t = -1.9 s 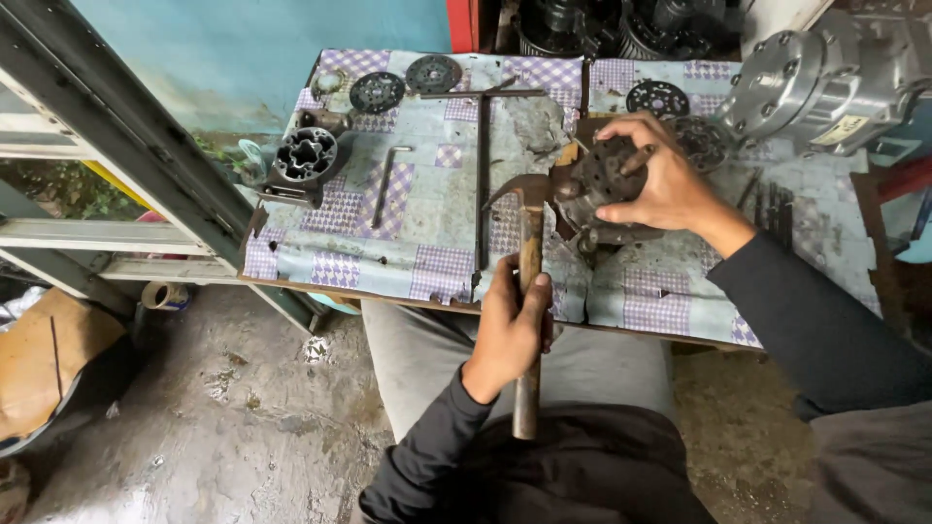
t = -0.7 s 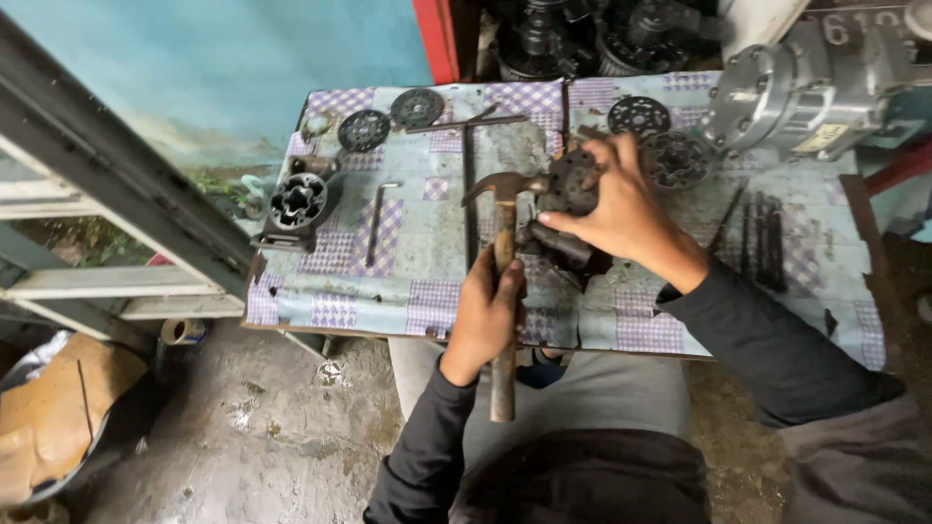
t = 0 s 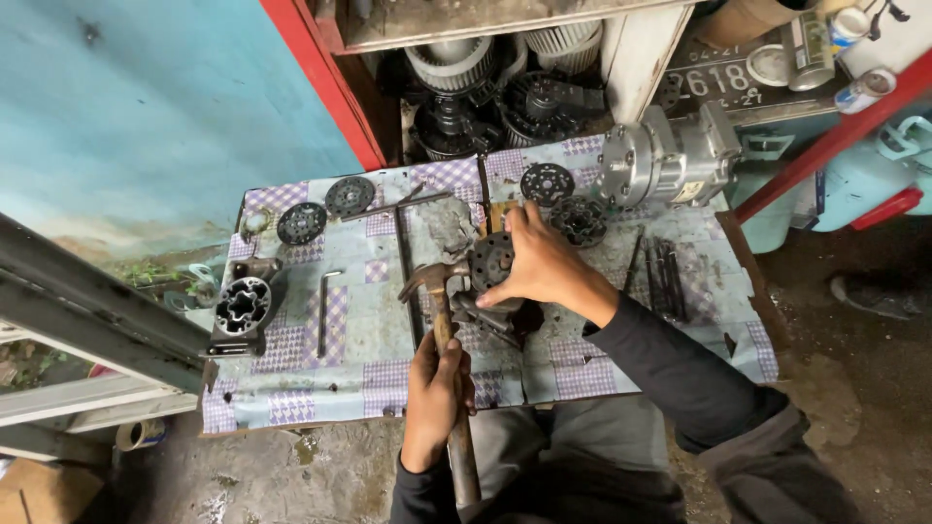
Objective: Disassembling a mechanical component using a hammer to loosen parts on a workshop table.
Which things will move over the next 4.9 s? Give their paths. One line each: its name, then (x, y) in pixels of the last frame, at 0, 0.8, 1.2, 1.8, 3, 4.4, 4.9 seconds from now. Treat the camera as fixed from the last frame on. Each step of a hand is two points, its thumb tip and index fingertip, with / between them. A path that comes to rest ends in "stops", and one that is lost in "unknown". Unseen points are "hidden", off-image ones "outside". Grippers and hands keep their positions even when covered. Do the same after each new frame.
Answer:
claw hammer with wooden handle: (446, 349) (439, 345) (423, 338) (422, 349) (436, 346) (424, 351) (447, 343)
left hand: (453, 346)/(461, 345) (443, 340)/(451, 332) (430, 338)/(440, 336) (429, 351)/(441, 341) (445, 341)/(450, 343) (431, 347)/(438, 344) (457, 343)/(461, 339)
right hand: (481, 305)/(513, 220) (492, 306)/(498, 222) (494, 313)/(502, 229) stops

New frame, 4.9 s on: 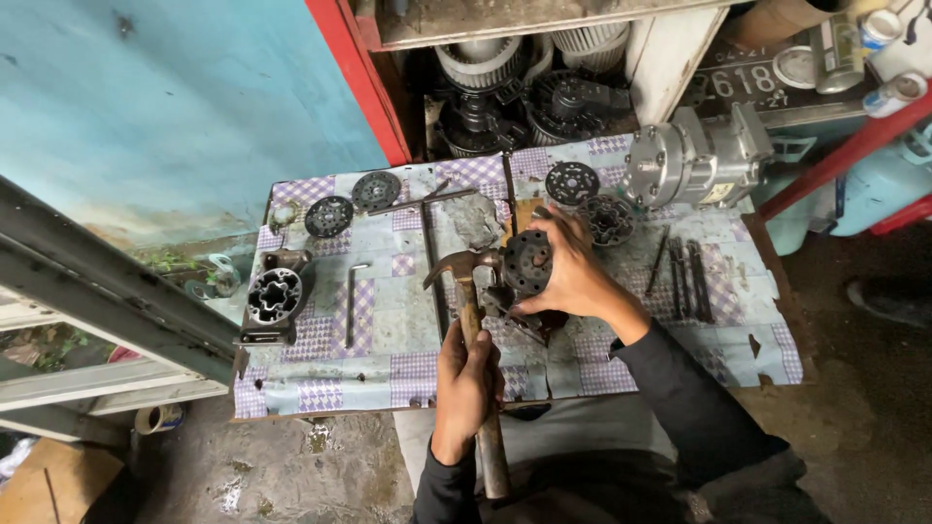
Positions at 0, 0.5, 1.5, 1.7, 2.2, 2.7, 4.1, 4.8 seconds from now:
claw hammer with wooden handle: (473, 338) (454, 341) (439, 340) (449, 339) (462, 324) (466, 325) (442, 336) (459, 353)
left hand: (483, 338)/(487, 334) (467, 336)/(469, 310) (446, 338)/(451, 336) (457, 333)/(462, 333) (472, 320)/(481, 311) (477, 324)/(482, 322) (448, 330)/(454, 328) (465, 347)/(473, 337)
right hand: (520, 308)/(532, 228) (515, 310)/(529, 226) (521, 308)/(531, 230) (520, 308)/(529, 232) (517, 314)/(529, 231) (513, 295)/(530, 230) (536, 296)/(526, 231) (533, 305)/(524, 232)

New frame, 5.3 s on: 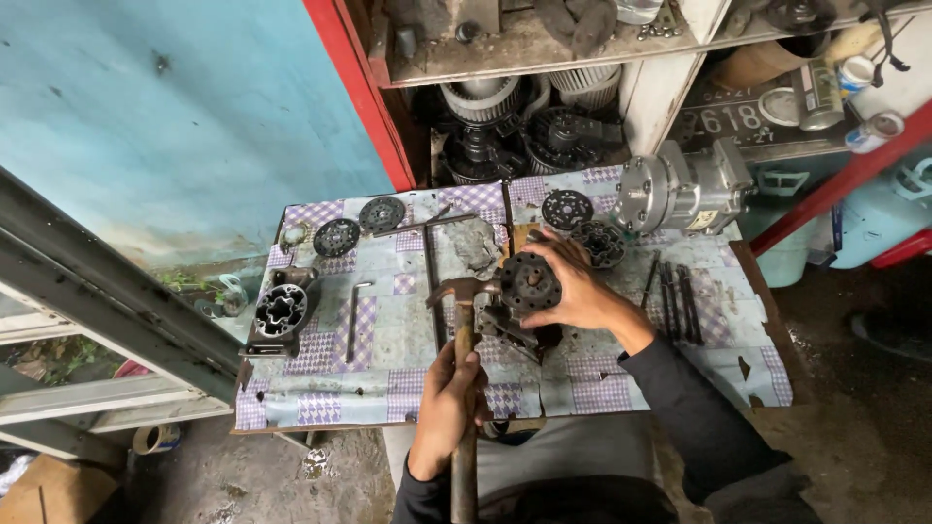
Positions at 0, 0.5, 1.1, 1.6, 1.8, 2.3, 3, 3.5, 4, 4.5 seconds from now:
claw hammer with wooden handle: (465, 370) (471, 372) (470, 374) (460, 372) (468, 371) (471, 373) (428, 359) (468, 356) stops
left hand: (471, 360)/(478, 352) (475, 361)/(483, 360) (476, 365)/(485, 357) (464, 361)/(474, 351) (473, 364)/(483, 344) (475, 363)/(484, 365) (435, 356)/(440, 351) (475, 354)/(481, 341) stops
right hand: (526, 329)/(524, 251) (525, 332)/(523, 250) (527, 329)/(519, 253) (530, 330)/(521, 254) (531, 328)/(521, 253) (530, 328)/(522, 252) (524, 328)/(522, 250) (524, 327)/(523, 255) (530, 334)/(527, 253) (547, 314)/(529, 255)

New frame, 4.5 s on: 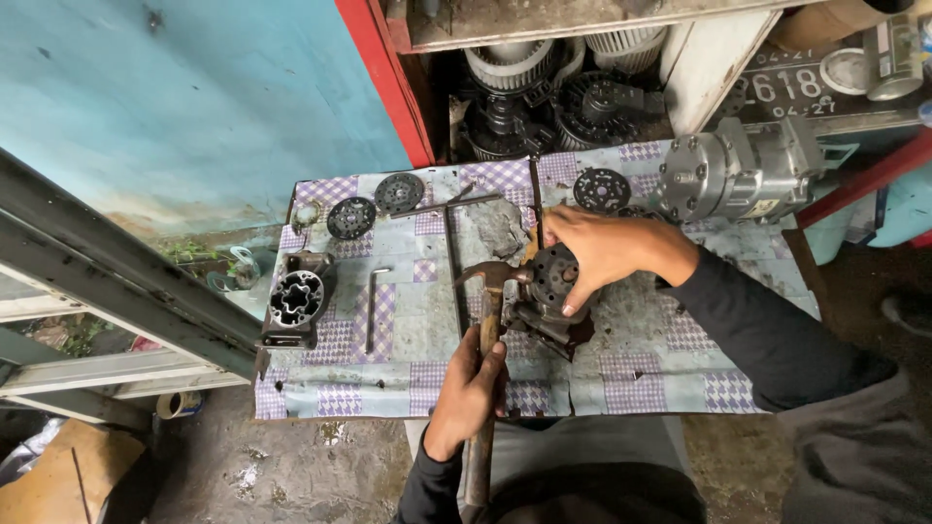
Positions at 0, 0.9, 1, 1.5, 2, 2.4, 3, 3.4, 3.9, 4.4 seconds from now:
claw hammer with wooden handle: (488, 349) (487, 350) (486, 345) (482, 344) (494, 353) (498, 374) (475, 382) stops
dark compressor body with shaft and perforated face: (555, 288) (555, 288) (555, 288) (559, 281) (563, 290) (567, 299) (546, 310) (550, 302) (561, 279) (553, 274)
left hand: (499, 348)/(502, 341) (497, 344)/(504, 344) (493, 340)/(502, 334) (486, 336)/(496, 329) (500, 346)/(508, 336) (505, 368)/(511, 356) (483, 376)/(490, 363) (483, 376)/(492, 364) (483, 387)/(490, 374) (480, 381)/(489, 360)
right hand: (577, 309)/(559, 244) (565, 302)/(559, 241) (572, 316)/(550, 224) (565, 319)/(567, 231) (543, 327)/(589, 256) (563, 333)/(589, 249) (554, 350)/(570, 264) (573, 332)/(558, 255) (614, 244)/(546, 240) (519, 288)/(577, 219)

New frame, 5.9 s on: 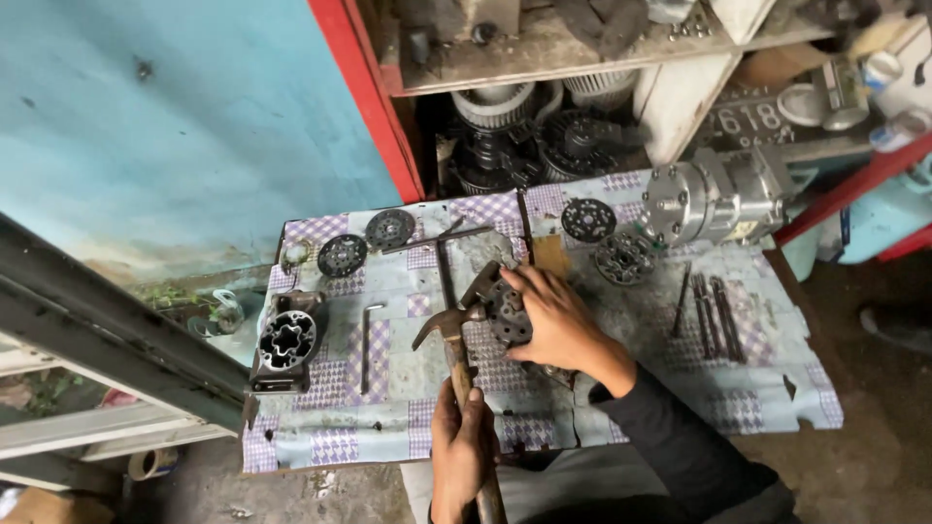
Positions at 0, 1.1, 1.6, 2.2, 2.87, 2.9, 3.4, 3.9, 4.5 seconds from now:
claw hammer with wooden handle: (465, 396) (453, 405) (468, 404) (477, 395) (488, 406) (481, 405) (488, 405) (483, 420) (473, 415)
left hand: (474, 395)/(480, 384) (466, 410)/(464, 386) (474, 402)/(481, 386) (494, 400)/(486, 375) (493, 410)/(496, 391) (487, 410)/(490, 392) (493, 406)/(494, 384) (483, 418)/(496, 399) (473, 410)/(482, 391)
right hand: (511, 356)/(505, 267) (506, 354)/(509, 268) (521, 358)/(515, 271) (522, 354)/(528, 263) (524, 347)/(532, 264) (524, 347)/(531, 265) (522, 347)/(534, 267) (513, 345)/(537, 273) (513, 337)/(529, 269)

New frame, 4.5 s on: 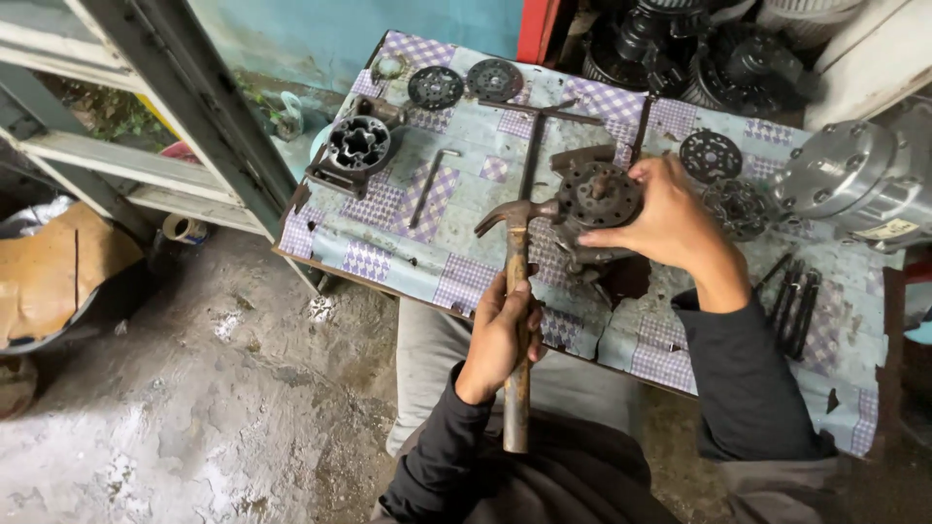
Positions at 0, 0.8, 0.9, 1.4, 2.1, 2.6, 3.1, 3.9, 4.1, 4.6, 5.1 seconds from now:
claw hammer with wooden handle: (517, 291) (501, 281) (501, 280) (507, 285) (532, 283) (553, 284) (542, 274) (534, 273) (517, 280) (536, 287) (568, 281)
dark compressor body with shaft and perforated face: (596, 208) (593, 208) (591, 207) (600, 218) (616, 212) (626, 215) (626, 216) (629, 218) (632, 207) stops
left hand: (521, 285)/(533, 275) (506, 276)/(520, 266) (505, 275)/(520, 264) (510, 284)/(525, 272) (539, 281)/(546, 268) (558, 275)/(568, 271) (551, 276)/(556, 268) (543, 269)/(551, 259) (522, 276)/(529, 266) (543, 286)/(551, 278) (586, 284)/(579, 266)
right hand: (586, 238)/(634, 176) (575, 246)/(612, 155) (541, 246)/(606, 163) (616, 244)/(582, 170) (616, 252)/(614, 153) (616, 252)/(625, 165) (618, 247)/(631, 171) (628, 251)/(628, 175) (610, 241)/(653, 147) (621, 243)/(617, 164) (630, 246)/(623, 166)

